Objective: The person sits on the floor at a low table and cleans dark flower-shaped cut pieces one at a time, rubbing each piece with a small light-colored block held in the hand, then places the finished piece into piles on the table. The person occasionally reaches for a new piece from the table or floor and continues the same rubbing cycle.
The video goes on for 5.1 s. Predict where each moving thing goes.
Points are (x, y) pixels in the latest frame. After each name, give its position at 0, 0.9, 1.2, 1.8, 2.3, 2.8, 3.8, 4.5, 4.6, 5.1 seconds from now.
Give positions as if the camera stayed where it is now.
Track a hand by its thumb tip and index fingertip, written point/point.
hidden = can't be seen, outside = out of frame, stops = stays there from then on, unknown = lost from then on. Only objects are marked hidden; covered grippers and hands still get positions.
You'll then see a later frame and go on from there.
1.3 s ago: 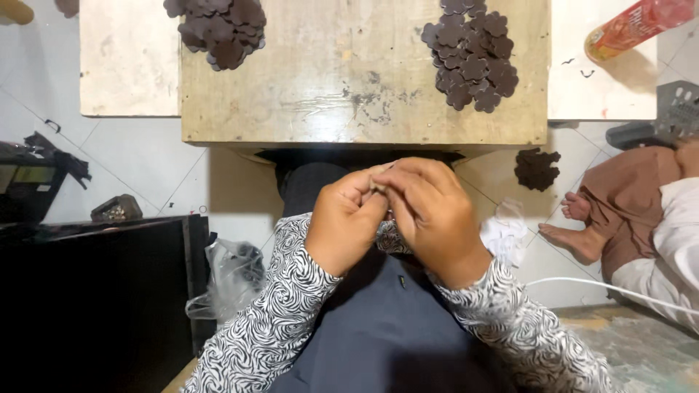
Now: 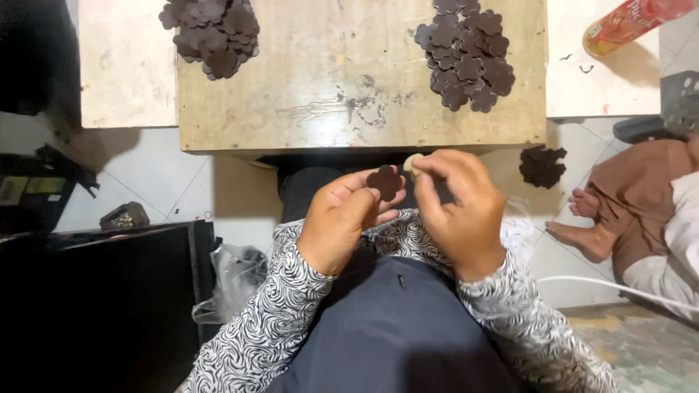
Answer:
dark flower-shaped piece: (384, 182) (379, 185) (379, 177) (387, 194) (388, 187) (388, 189) (532, 161) hidden hidden hidden
small light-colored rubbing block: (414, 165) (392, 178) (398, 176) (407, 174) (408, 169) (402, 175) (534, 140) outside (669, 26) (651, 265)
left hand: (371, 195)/(392, 177) (364, 184)/(385, 178) (361, 179)/(386, 167) (372, 191)/(395, 185) (383, 196)/(393, 173) (376, 198)/(387, 178) (256, 57)/(180, 58) (304, 86)/(233, 64) (302, 86)/(233, 64) (374, 103)/(348, 74)
right hand: (420, 172)/(420, 157) (402, 184)/(396, 170) (395, 200)/(394, 188) (414, 185)/(409, 172) (413, 178)/(412, 156) (415, 181)/(406, 171) (548, 127)/(545, 118) outside outside (668, 258)/(682, 253)

